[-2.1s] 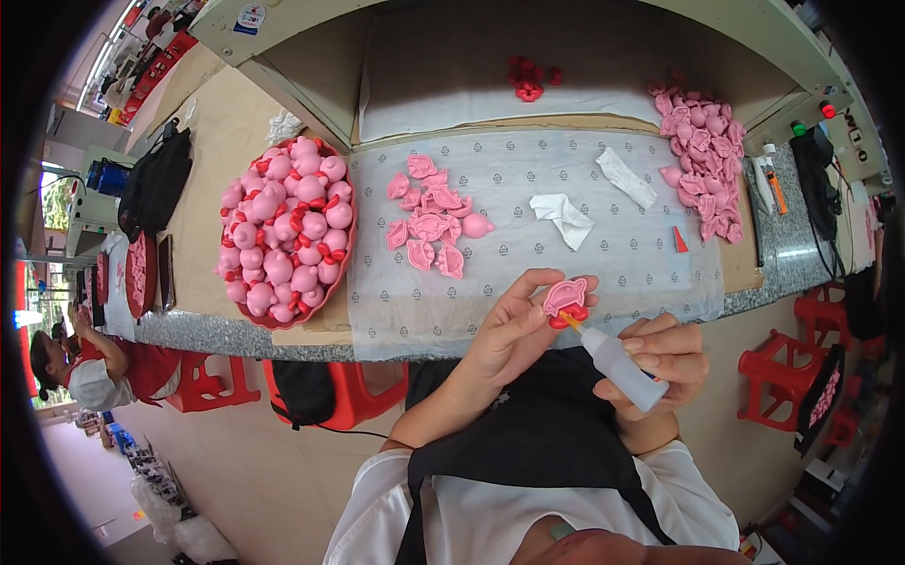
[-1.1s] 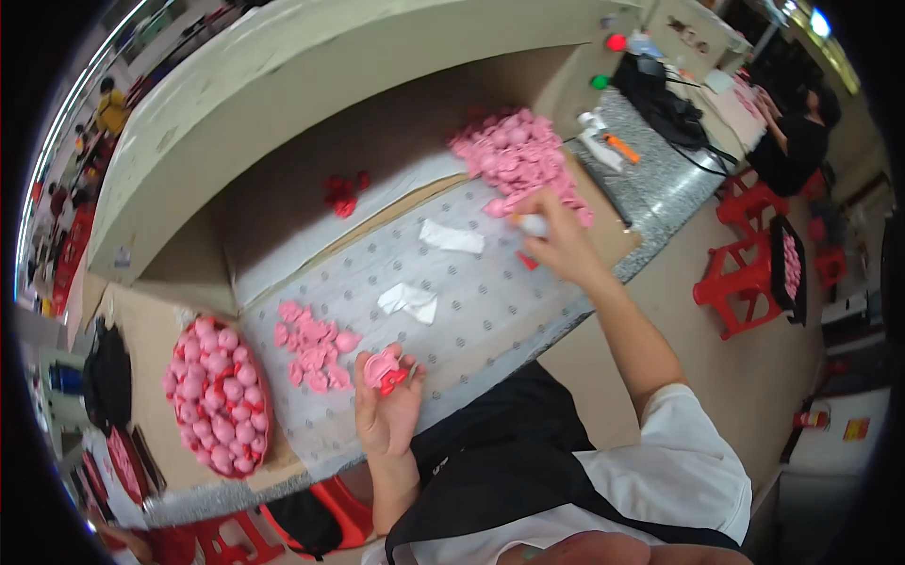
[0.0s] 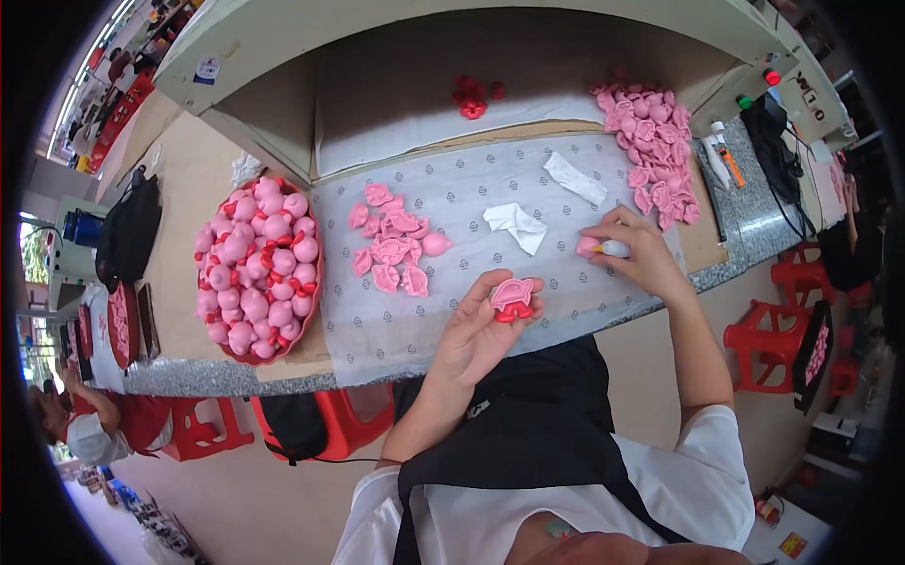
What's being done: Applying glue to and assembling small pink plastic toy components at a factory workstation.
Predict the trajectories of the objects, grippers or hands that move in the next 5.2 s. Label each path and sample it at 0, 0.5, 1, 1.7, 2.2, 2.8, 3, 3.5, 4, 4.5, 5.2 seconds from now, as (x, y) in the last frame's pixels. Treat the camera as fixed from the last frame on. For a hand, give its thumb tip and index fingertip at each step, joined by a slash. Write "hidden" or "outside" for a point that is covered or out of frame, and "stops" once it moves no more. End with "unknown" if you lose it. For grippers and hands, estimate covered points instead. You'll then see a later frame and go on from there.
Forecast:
glue bottle with orange nozzle: (614, 249) (598, 310) (598, 320) (603, 306) (622, 303) (671, 269) (685, 264) (673, 263) (667, 275) (669, 266) (607, 274)
pink toy half with red feet: (512, 298) (530, 304) (543, 319) (558, 312) (603, 334) (668, 284) (676, 279) (657, 237) (642, 251) (626, 248) (557, 286)
pink toy half shell: (587, 246) (548, 309) (553, 318) (565, 308) (605, 322) (678, 272) (687, 267) (669, 240) (654, 252) (634, 249) (564, 285)
left hand: (483, 305)/(505, 270) (513, 309)/(531, 273) (529, 326)/(541, 276) (553, 333)/(556, 272) (610, 342)/(627, 322) (674, 278)/(678, 277) (673, 276)/(678, 276) (657, 260)/(654, 231) (630, 257)/(624, 241) (615, 249)/(615, 235) (560, 304)/(560, 276)
right hand: (602, 262)/(597, 233) (555, 331)/(555, 288) (555, 338)/(554, 299) (571, 332)/(562, 296) (610, 329)/(581, 309) (669, 288)/(651, 267) (684, 284)/(670, 263) (654, 254)/(671, 234) (646, 267)/(665, 244) (637, 266)/(641, 253) (583, 288)/(579, 268)

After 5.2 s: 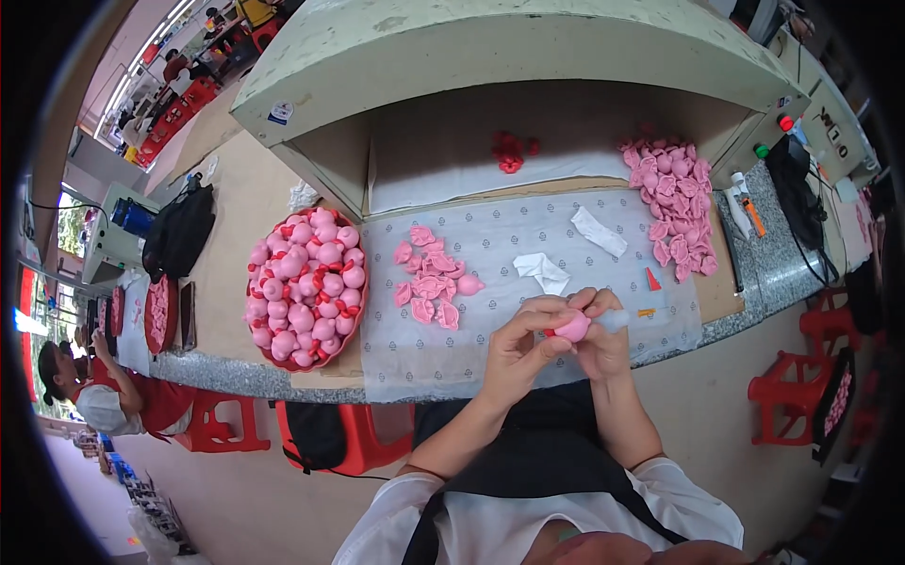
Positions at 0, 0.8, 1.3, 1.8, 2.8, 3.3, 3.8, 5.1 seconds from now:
glue bottle with orange nozzle: (614, 319) (599, 339) (589, 333) (587, 350) (588, 328) (594, 319) (583, 348) (575, 279)
pink toy half with red feet: (567, 328) (553, 327) (548, 322) (545, 338) (544, 324) (560, 333) (542, 344) (500, 325)
pink toy half shell: (574, 328) (560, 326) (555, 321) (552, 338) (546, 315) (564, 321) (552, 338) (503, 317)
left hand: (568, 344)/(569, 319) (552, 334)/(550, 319) (546, 328)/(548, 312) (547, 343)/(543, 329) (523, 306)/(551, 300) (539, 314)/(571, 320) (534, 324)/(558, 326) (486, 310)/(514, 317)
right hand: (591, 331)/(590, 313) (548, 342)/(562, 310) (544, 338)/(561, 307) (540, 353)/(557, 325) (557, 347)/(551, 297) (563, 346)/(556, 313) (545, 360)/(550, 328) (580, 285)/(554, 268)

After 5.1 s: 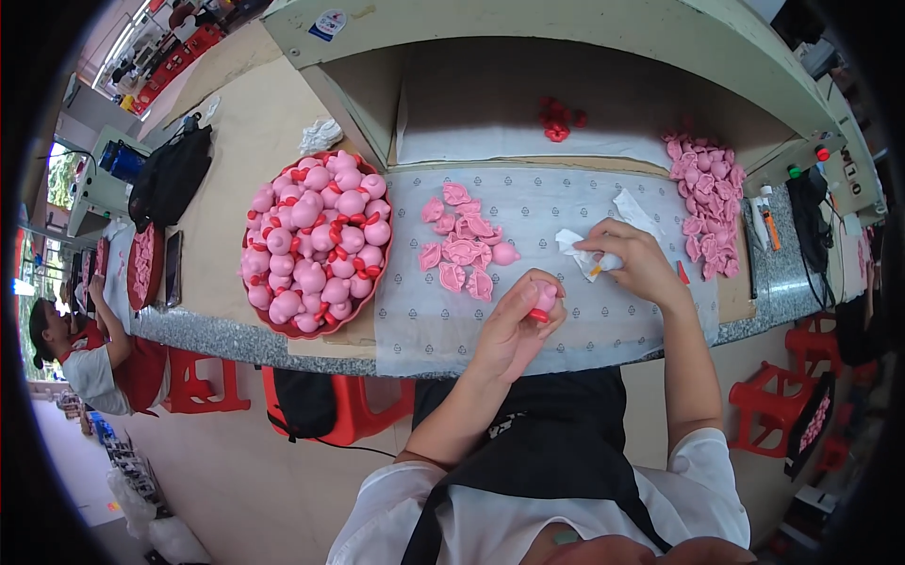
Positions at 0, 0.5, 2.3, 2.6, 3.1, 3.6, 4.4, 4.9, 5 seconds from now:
glue bottle with orange nozzle: (609, 261) (598, 298) (625, 324) (623, 326) (637, 329) (632, 312) (621, 311) (624, 335) (624, 338)
pink toy half with red feet: (542, 302) hidden (573, 313) (572, 309) (584, 302) (584, 305) (579, 310) (580, 318) (580, 319)
pink toy half shell: (546, 294) hidden (582, 312) (581, 307) (589, 310) (587, 312) stops
crumpled white tissue: (580, 251) (549, 296) (580, 248) stops
left hand: (530, 285)/(556, 294) (534, 289)/(556, 280) (583, 324)/(571, 294) (583, 327)/(572, 293) (586, 330)/(585, 280) (580, 320)/(582, 279) (577, 316)/(583, 287) (580, 330)/(578, 305) (584, 336)/(579, 315)
right hand: (612, 267)/(590, 247) (564, 300)/(565, 283) (583, 326)/(591, 300) (582, 324)/(589, 301) (594, 331)/(610, 289) (598, 314)/(593, 288) (591, 313)/(591, 297) (583, 334)/(595, 302) (583, 335)/(592, 303)

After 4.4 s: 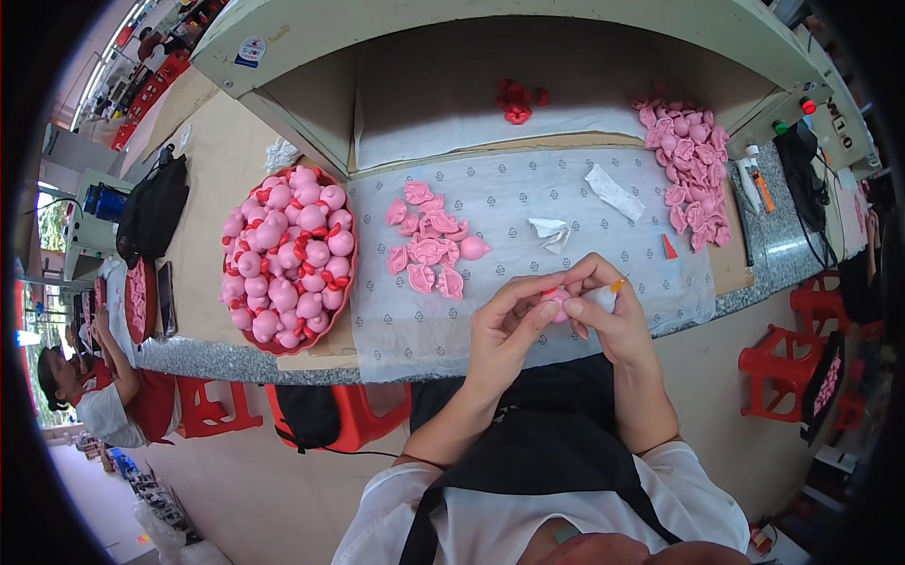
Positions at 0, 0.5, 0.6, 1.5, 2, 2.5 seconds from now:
glue bottle with orange nozzle: (601, 298) (605, 324) (605, 327) (597, 340) (603, 329) (618, 322)
left hand: (553, 308)/(556, 276) (557, 322)/(551, 297) (562, 328)/(554, 307) (565, 329)/(543, 301) (550, 319)/(548, 290) (530, 306)/(532, 297)
right hand: (568, 303)/(567, 285) (560, 326)/(570, 292) (561, 327)/(567, 293) (558, 333)/(563, 296) (555, 328)/(571, 290) (573, 323)/(581, 304)

